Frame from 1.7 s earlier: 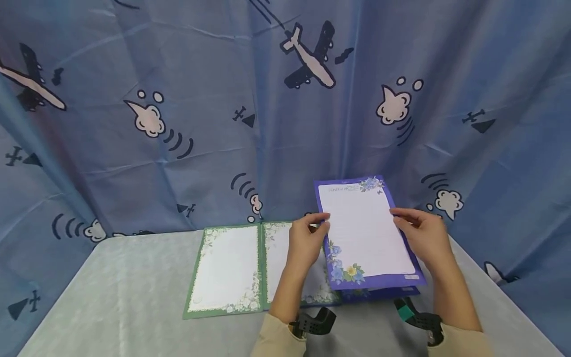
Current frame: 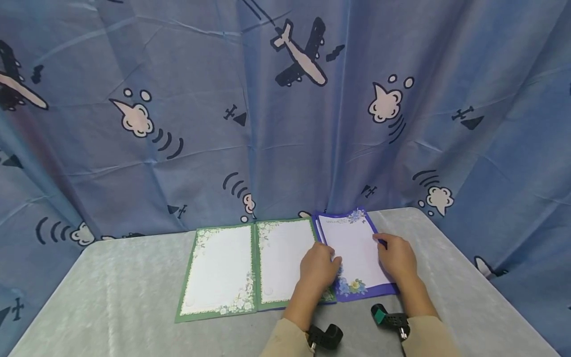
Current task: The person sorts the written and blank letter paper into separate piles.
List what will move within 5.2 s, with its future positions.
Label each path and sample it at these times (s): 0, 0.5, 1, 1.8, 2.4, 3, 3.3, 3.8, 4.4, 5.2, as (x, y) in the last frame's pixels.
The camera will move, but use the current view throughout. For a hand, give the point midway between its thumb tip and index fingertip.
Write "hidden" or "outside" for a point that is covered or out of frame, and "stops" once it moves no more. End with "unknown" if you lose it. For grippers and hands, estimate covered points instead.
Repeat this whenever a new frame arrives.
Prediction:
left hand: (345, 256) (343, 260) (343, 258) (347, 258) (350, 250) (300, 241) (272, 248) (272, 254) (276, 261) (276, 261)
right hand: (387, 239) (385, 239) (384, 240) (387, 240) (374, 230) (342, 225) (332, 234) (330, 242) (326, 246) (327, 246)

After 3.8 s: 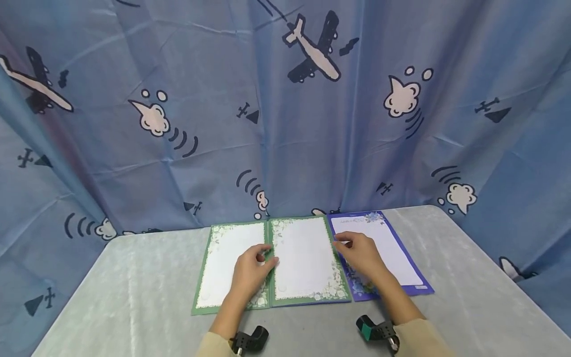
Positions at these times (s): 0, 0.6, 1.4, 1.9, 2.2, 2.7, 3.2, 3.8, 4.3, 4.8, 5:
green-bordered floral letter paper: (305, 259) (305, 258) (304, 257) (304, 254) (305, 254) (307, 253) (304, 253) (302, 253) (300, 250) (292, 236) (290, 242)
right hand: (343, 240) (339, 244) (340, 244) (340, 246) (341, 245) (342, 241) (339, 241) (338, 238) (336, 236) (335, 226) (333, 223)

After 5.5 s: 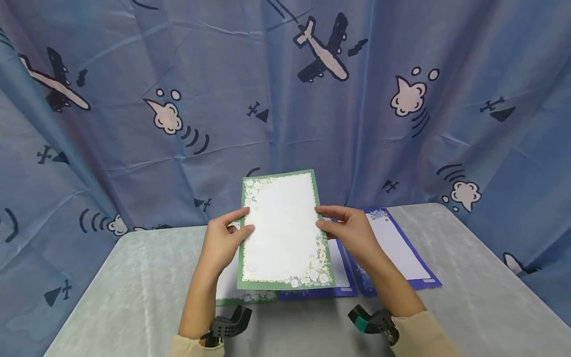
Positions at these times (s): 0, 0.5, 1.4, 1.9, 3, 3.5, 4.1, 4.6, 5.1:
green-bordered floral letter paper: (283, 229) (254, 225) (248, 228) (244, 238) (244, 252) (244, 257) stops
left hand: (262, 216) (237, 214) (231, 214) (232, 220) (231, 240) stops
right hand: (326, 215) (296, 209) (286, 217) (282, 224) (279, 241) (277, 246) stops

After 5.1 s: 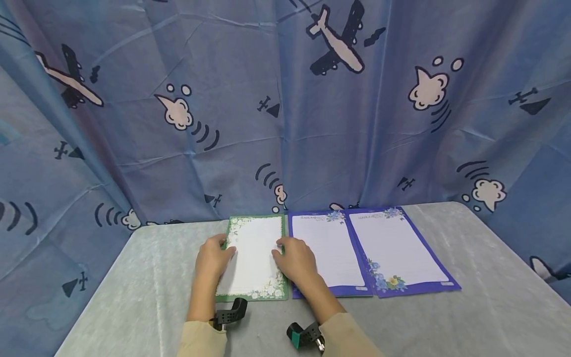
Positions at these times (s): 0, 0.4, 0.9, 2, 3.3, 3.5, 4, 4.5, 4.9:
left hand: (239, 240) (246, 237) (286, 236) (304, 248) (305, 248) (305, 248) (305, 249) (305, 247) (305, 242)
right hand: (284, 245) (290, 240) (330, 234) (359, 241) (362, 238) (362, 238) (360, 240) (363, 234) (361, 232)

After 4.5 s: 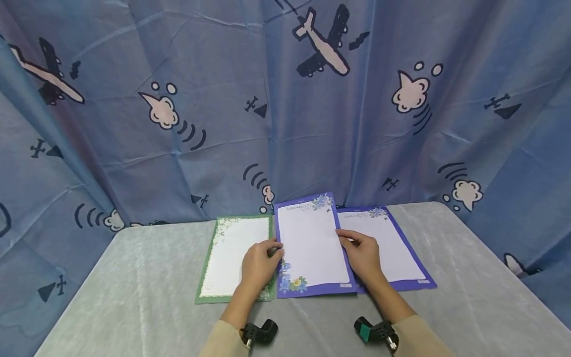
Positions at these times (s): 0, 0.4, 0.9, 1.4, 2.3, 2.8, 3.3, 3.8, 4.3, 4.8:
purple-bordered floral letter paper: (311, 246) (312, 246) (316, 243) (335, 235) (389, 217) (389, 226) (382, 236) (379, 245) (376, 250) (373, 249)
left hand: (292, 247) (292, 242) (295, 234) (311, 225) (362, 213) (363, 223) (359, 231) (358, 238) (360, 245) (357, 244)
right hand: (348, 234) (347, 232) (354, 223) (374, 211) (435, 201) (429, 208) (420, 215) (415, 227) (413, 234) (410, 235)

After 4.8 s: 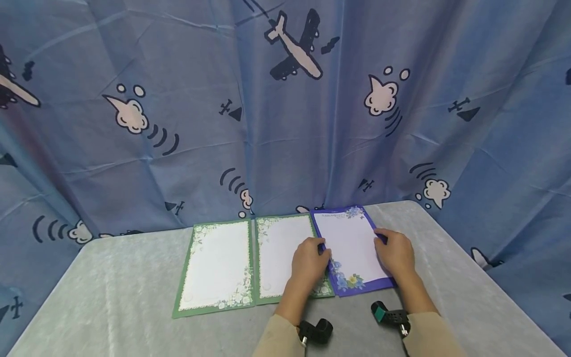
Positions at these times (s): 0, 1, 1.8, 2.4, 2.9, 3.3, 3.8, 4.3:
left hand: (335, 245) (338, 243) (339, 247) (336, 248) (336, 247) (335, 247) (289, 243) (266, 244)
right hand: (386, 234) (385, 233) (387, 232) (389, 234) (387, 234) (386, 234) (386, 235) (366, 229)

